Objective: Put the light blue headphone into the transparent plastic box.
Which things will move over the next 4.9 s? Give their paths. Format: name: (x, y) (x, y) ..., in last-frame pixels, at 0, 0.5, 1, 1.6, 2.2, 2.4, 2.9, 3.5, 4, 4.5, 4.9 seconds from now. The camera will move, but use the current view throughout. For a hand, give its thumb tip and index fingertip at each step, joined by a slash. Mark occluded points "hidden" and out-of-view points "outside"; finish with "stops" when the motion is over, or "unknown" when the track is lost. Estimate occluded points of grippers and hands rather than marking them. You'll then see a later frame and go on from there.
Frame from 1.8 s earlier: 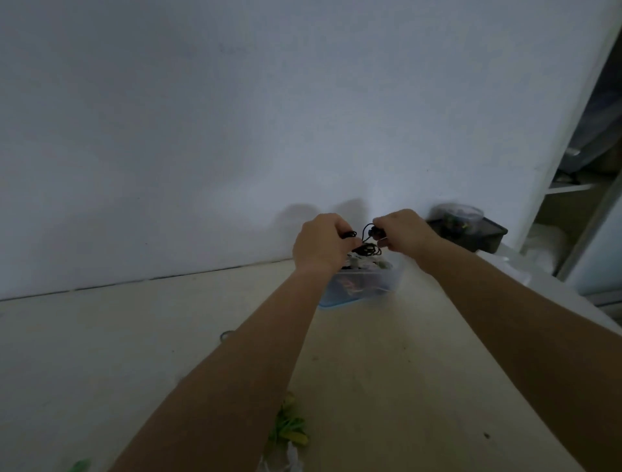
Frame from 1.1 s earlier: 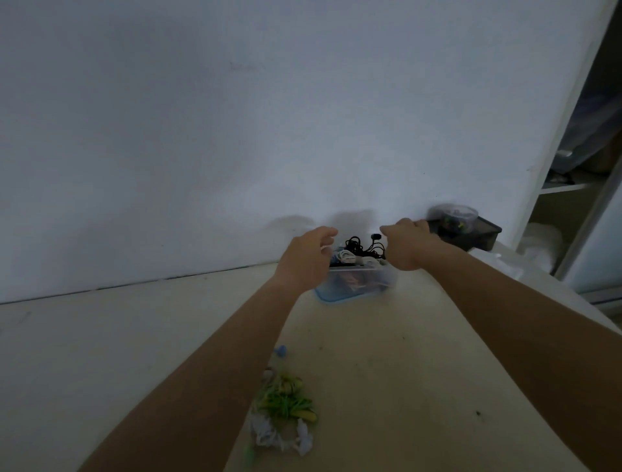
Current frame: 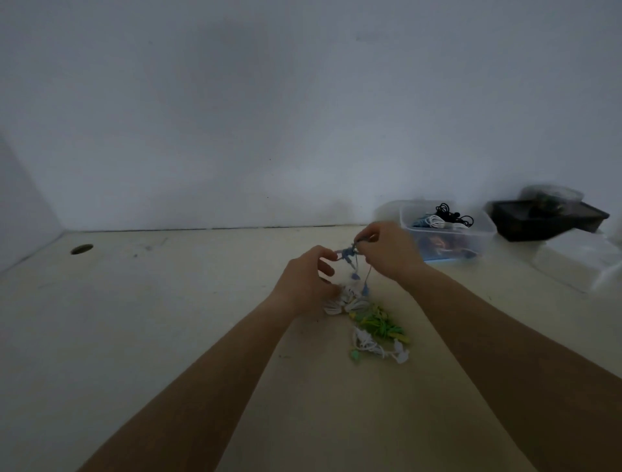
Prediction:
light blue earphones: (352, 259) (322, 220) (307, 282) (320, 378) (334, 351) (318, 351) (319, 357) (298, 346) (281, 341) stops
left hand: (337, 289)/(335, 258) (320, 246)/(331, 249) (276, 301)/(287, 287) (304, 355)/(305, 339) (251, 353)/(254, 348) (256, 367)/(260, 351) (255, 316)/(258, 315) (265, 303)/(270, 292) (269, 310)/(271, 297) (274, 313)/(275, 297) (271, 312)/(275, 301)
right hand: (359, 244)/(353, 245) (340, 209)/(335, 209) (337, 289)/(318, 260) (306, 338)/(306, 327) (305, 315)/(293, 322) (291, 315)/(271, 325) (290, 327)/(283, 332) (290, 298)/(283, 295) (288, 296)/(282, 289) (288, 298)/(283, 292) (290, 303)/(282, 297)

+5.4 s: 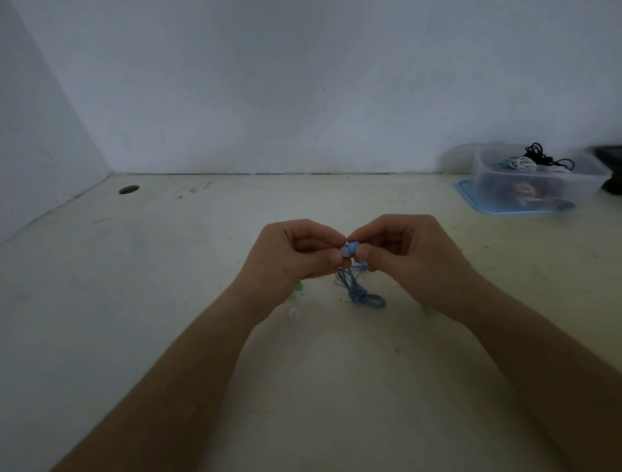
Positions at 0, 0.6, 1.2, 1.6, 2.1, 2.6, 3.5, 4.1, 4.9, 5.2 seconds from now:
light blue earphones: (359, 288) (358, 289) (358, 288) (357, 288) (357, 289) (357, 290) (361, 290) (373, 278) (379, 283) (377, 282)
translucent white ear tip: (344, 251) (345, 253) (345, 253) (345, 253) (344, 252) (344, 252) (348, 250) (357, 244) stops
left hand: (342, 257)/(344, 242) (342, 256)/(345, 243) (345, 257)/(345, 243) (347, 256)/(347, 244) (343, 254)/(343, 245) (344, 256)/(345, 245) (345, 256)/(346, 246) (327, 237)/(339, 229) (316, 254)/(323, 254) (318, 254)/(329, 249)
right hand: (356, 247)/(348, 242) (356, 248)/(351, 241) (355, 250)/(349, 244) (356, 249)/(348, 242) (355, 249)/(349, 242) (354, 250)/(347, 244) (359, 250)/(350, 248) (373, 241)/(354, 240) (364, 255)/(359, 257) (369, 259)/(364, 262)

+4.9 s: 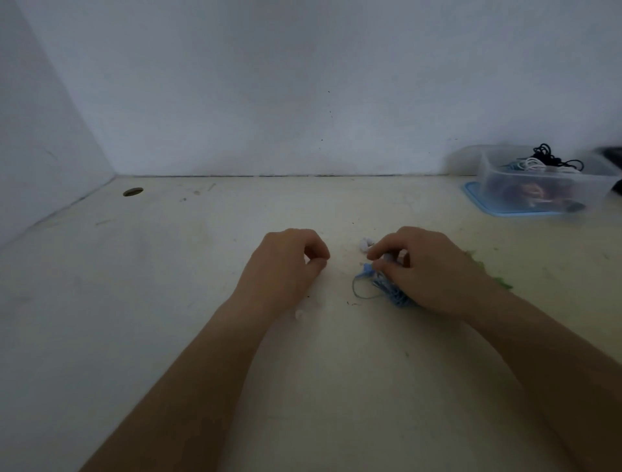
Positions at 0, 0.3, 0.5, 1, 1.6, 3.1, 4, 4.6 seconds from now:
translucent white ear tip: hidden hidden hidden (336, 249) (349, 253) (355, 250) stops
left hand: (322, 255)/(330, 256) (324, 255)/(335, 250) (326, 256)/(335, 251) (333, 251)/(337, 240) (347, 261)/(345, 248) (348, 251)/(352, 242) stops
right hand: (371, 256)/(366, 259) (376, 261)/(371, 264) (368, 264)/(369, 264) (362, 261)/(361, 256) (361, 254)/(357, 241) (366, 247)/(362, 237) (367, 244)/(362, 234) (364, 248)/(360, 239)

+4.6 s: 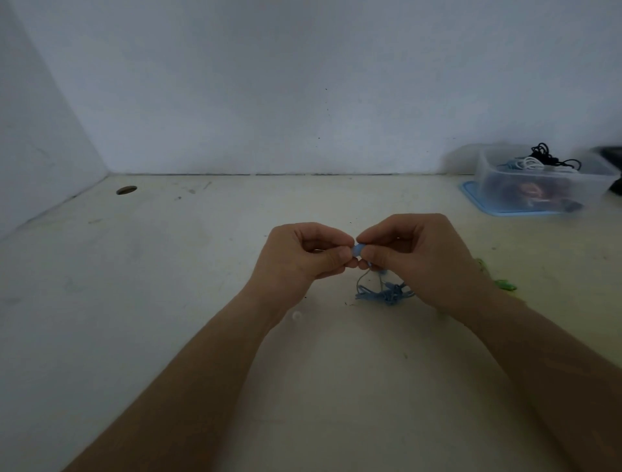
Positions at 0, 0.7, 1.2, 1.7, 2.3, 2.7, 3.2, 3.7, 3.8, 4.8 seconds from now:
light blue earphones: (385, 290) (391, 288) (395, 289) (395, 289) (397, 288) (381, 269) (395, 255) (542, 163) (573, 132) (511, 155)
translucent white ear tip: (353, 251) (354, 247) (361, 239) (360, 238) (362, 237) hidden hidden hidden hidden hidden
left hand: (348, 252)/(351, 242) (348, 249)/(352, 239) (357, 245)/(359, 232) (355, 239)/(358, 229) (360, 239)/(364, 222) (350, 246)/(356, 233) (363, 250)/(364, 230) (488, 158)/(487, 140) (526, 139)/(523, 126) (501, 159)/(503, 152)
right hand: (362, 248)/(358, 239) (363, 244)/(361, 234) (368, 238)/(367, 231) (368, 238)/(366, 233) (378, 226)/(382, 230) (369, 288)/(362, 255) (381, 270)/(379, 261) (515, 153)/(515, 147) (548, 133)/(550, 126) (503, 136)/(513, 140)

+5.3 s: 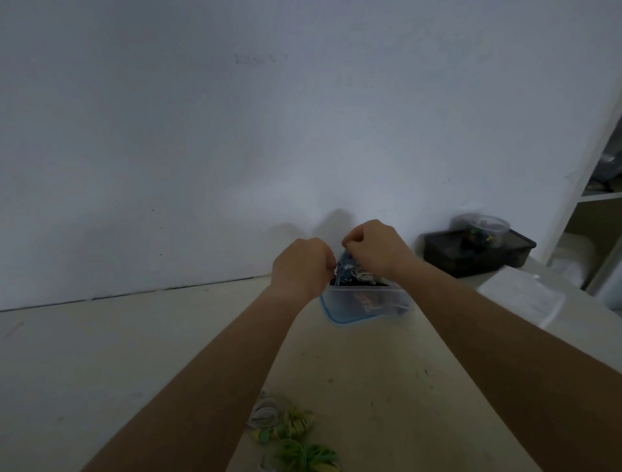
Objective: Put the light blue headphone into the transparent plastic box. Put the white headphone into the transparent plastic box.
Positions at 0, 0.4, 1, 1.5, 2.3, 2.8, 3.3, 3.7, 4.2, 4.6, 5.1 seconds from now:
white earphones: (261, 401) (261, 401) (261, 401) (239, 389) (232, 379) (166, 376) (111, 453) outside outside outside outside
left hand: (328, 267)/(333, 268) (322, 272)/(321, 283) (279, 320)/(294, 320) (181, 400)/(195, 379) (222, 426)/(223, 370) (112, 419)/(127, 386) outside/(75, 441) outside outside outside outside
right hand: (354, 243)/(349, 248) (352, 264)/(341, 265) (312, 320)/(297, 316) (241, 409)/(233, 376) (232, 374)/(230, 363) (162, 380)/(146, 376) outside/(100, 457) outside/(142, 449) outside/(132, 462) outside outside

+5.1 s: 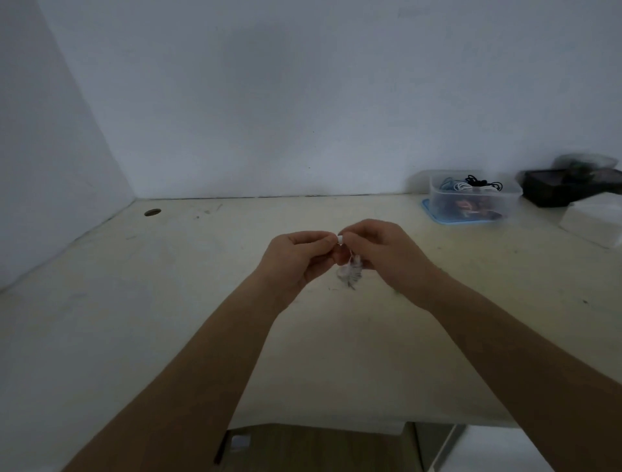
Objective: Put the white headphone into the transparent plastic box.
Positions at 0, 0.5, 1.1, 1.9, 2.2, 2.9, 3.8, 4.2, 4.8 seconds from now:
white earphones: (350, 270) (356, 274) (351, 274) (340, 260) (341, 258) (344, 262) stops
translucent white ear tip: hidden hidden hidden (312, 232) (315, 234) (318, 238) (321, 242) (322, 243) (323, 237)
left hand: (333, 242)/(339, 242) (294, 289)/(297, 283) (291, 258)/(290, 259) (307, 239)/(311, 227) (311, 239)/(314, 227) (314, 242)/(316, 232) (314, 243)/(319, 235) (315, 244)/(319, 236) (313, 235)/(320, 231)
right hand: (346, 236)/(339, 242) (328, 253)/(324, 257) (320, 255)/(314, 257) (324, 236)/(321, 233) (330, 235)/(327, 231) (328, 239)/(326, 236) stops

